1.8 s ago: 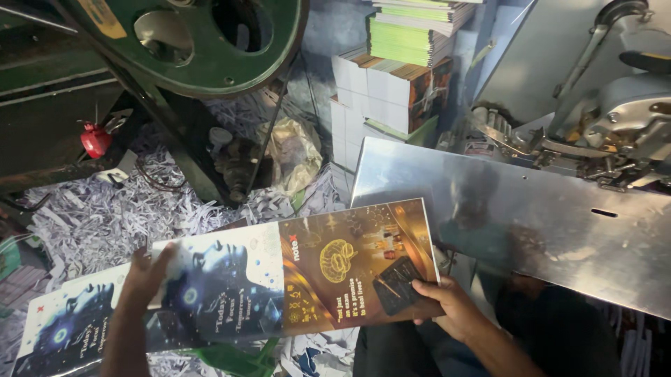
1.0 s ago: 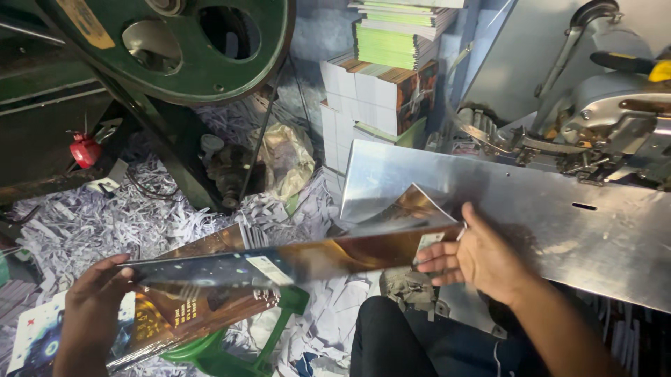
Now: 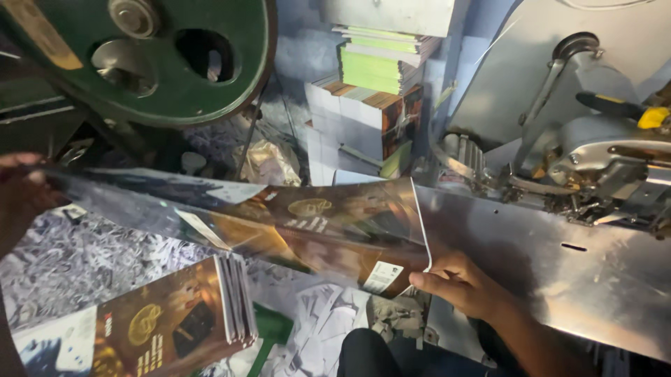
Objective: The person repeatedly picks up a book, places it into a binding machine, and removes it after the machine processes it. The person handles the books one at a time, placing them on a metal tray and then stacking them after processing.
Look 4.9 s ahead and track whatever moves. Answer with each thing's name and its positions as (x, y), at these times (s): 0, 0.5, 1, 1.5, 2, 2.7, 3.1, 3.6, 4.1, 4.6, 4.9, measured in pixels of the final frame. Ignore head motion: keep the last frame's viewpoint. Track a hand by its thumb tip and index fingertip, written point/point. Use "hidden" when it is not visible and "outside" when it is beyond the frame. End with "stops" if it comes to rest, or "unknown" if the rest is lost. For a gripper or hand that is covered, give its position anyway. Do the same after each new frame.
long glossy blue and brown book: (267, 225) (288, 184) (344, 215) (385, 227) (413, 233) (430, 238) (436, 236) (474, 243) (488, 251) (522, 260) (535, 264)
left hand: (40, 175)/(39, 167) (151, 102)/(152, 92) (245, 147)/(249, 142) (278, 161)/(281, 155) (303, 166)/(308, 158) (314, 169)/(319, 161) (314, 171)/(311, 162) (347, 176)/(344, 164) (359, 179)/(355, 165) (385, 187)/(381, 172) (396, 187)/(392, 172)
right hand: (414, 280)/(416, 291) (435, 208)/(428, 218) (480, 213)/(491, 237) (535, 226)/(538, 247) (574, 238)/(607, 241) (593, 247)/(602, 214) (598, 247)/(605, 216) (649, 258)/(659, 227) (667, 266)/outside outside outside

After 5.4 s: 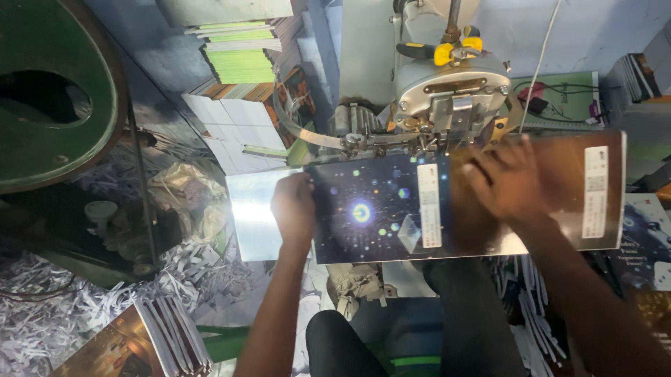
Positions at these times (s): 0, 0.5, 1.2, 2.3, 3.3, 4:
long glossy blue and brown book: (456, 202) (472, 197) (515, 194) (570, 189) (603, 188) outside
left hand: (303, 182)/(307, 176) (316, 186)/(324, 178) (357, 187)/(368, 169) (414, 187)/(421, 165) (414, 190)/(421, 172) (413, 190)/(420, 173)
right hand: (471, 172)/(476, 149) (468, 171)/(479, 144) (464, 171)/(473, 140) (471, 174)/(477, 139) (601, 167)/(587, 124) outside

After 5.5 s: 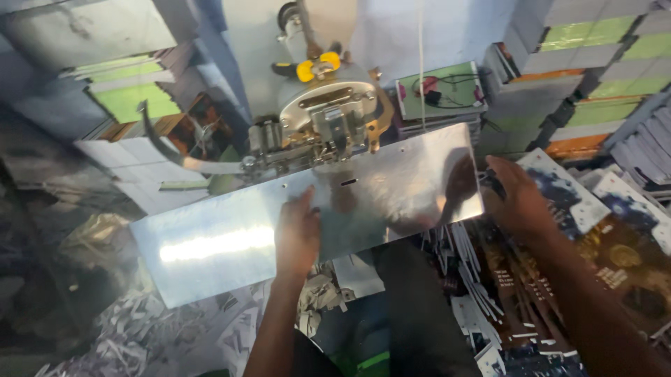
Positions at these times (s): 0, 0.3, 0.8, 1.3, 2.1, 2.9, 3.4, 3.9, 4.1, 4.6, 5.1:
left hand: (315, 214)/(310, 190) (252, 220)/(238, 204) (237, 235)/(215, 216) (238, 235)/(217, 214) (240, 240)/(216, 214) (216, 260)/(207, 243) outside outside outside outside outside
right hand: (486, 192)/(494, 160) (414, 203)/(411, 173) (289, 233)/(271, 211) (246, 222)/(222, 202) (228, 219)/(209, 193) (222, 226)/(208, 191) (221, 234)/(210, 192) (222, 235)/(207, 195) (221, 235)/(206, 196) (218, 234)/(202, 195) (152, 357)/(149, 326)

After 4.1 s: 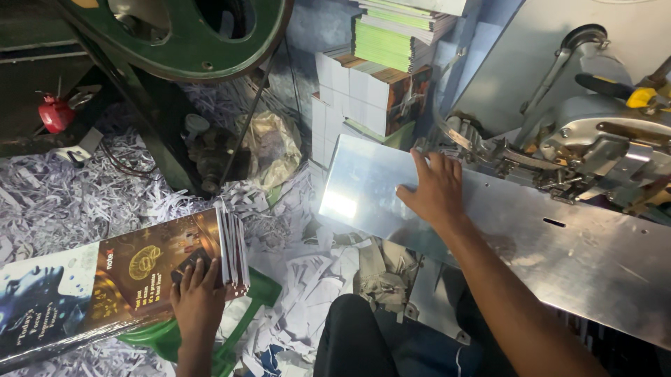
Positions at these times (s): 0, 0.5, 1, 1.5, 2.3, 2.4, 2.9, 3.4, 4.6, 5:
long glossy blue and brown book: (102, 285) (102, 285) (117, 291) (147, 291) (173, 288) (173, 289) (171, 286) (195, 280) (225, 230) (218, 239)
left hand: (226, 288)/(213, 260) (221, 286)/(216, 266) (242, 292)/(241, 270) (288, 301)/(269, 283) (246, 234)/(239, 222) (246, 234)/(239, 224) (239, 231)/(232, 225) (211, 222)/(209, 228) (42, 240)/(32, 214) (35, 224)/(30, 206)
right hand: (399, 189)/(413, 151) (397, 186)/(413, 148) (293, 239)/(299, 215) (278, 269)/(274, 264) (301, 269)/(303, 255) (302, 269)/(304, 255) (290, 281)/(289, 269) (319, 282)/(319, 291) (362, 238)/(359, 246) (375, 218)/(373, 233)

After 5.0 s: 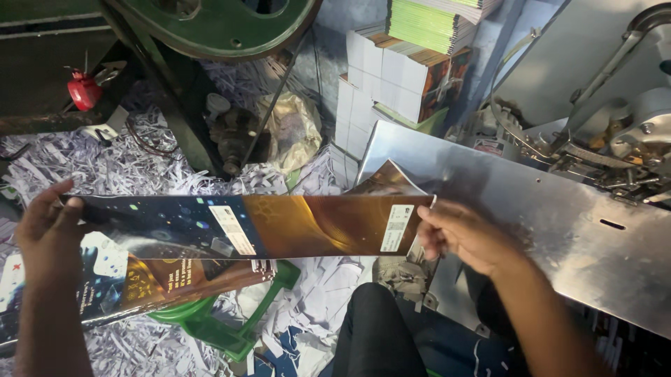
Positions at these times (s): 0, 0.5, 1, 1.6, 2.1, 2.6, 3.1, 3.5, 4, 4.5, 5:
long glossy blue and brown book: (257, 225) (238, 213) (281, 129) (344, 150) (369, 171) (405, 183) (439, 196) (459, 200) (461, 202) (493, 213) (510, 219)
left hand: (77, 205)/(72, 187) (35, 156)/(33, 145) (87, 47)/(77, 29) (244, 61)/(243, 52) (271, 91)/(272, 87) (305, 102)/(308, 96) (334, 110)/(339, 105) (350, 111)/(355, 106) (350, 112)/(356, 106) (377, 123)/(381, 116) (392, 127)/(397, 118)
right hand: (422, 209)/(417, 224) (432, 214)/(414, 221) (451, 188)/(445, 197) (487, 172)/(489, 189) (517, 178)/(515, 206) (564, 196)/(560, 221) (610, 208)/(606, 229) (634, 220)/(646, 199) (634, 227)/(645, 203) outside outside

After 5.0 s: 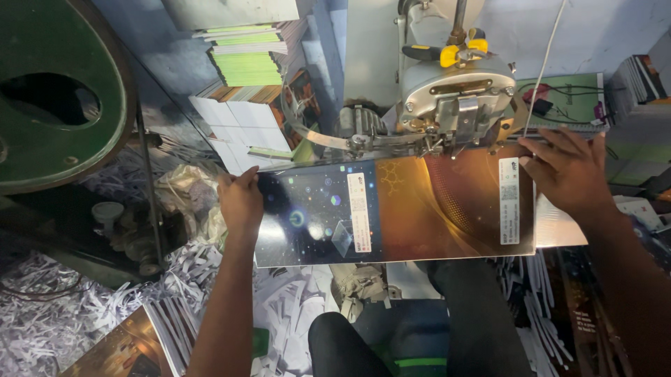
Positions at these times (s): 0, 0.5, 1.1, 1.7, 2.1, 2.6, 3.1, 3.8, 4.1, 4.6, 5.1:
long glossy blue and brown book: (388, 209) (422, 207) (446, 205) (476, 202) (499, 200) (531, 197) (563, 194) (586, 192) (587, 197) (654, 210) outside
left hand: (255, 177)/(257, 167) (287, 177)/(288, 166) (306, 187)/(302, 174) (343, 200)/(342, 179) (364, 202)/(361, 178) (388, 199)/(388, 174) (415, 196)/(421, 173) (421, 204)/(430, 181) (419, 206)/(432, 181) (423, 210)/(433, 183) (424, 212)/(436, 182)
right hand: (525, 167)/(527, 146) (567, 158)/(575, 142) (541, 164)/(550, 147) (483, 172)/(484, 144) (462, 174)/(467, 147) (484, 173)/(492, 144) (461, 180)/(469, 144) (497, 180)/(498, 145) (577, 176)/(559, 133) (670, 182)/(669, 163) outside

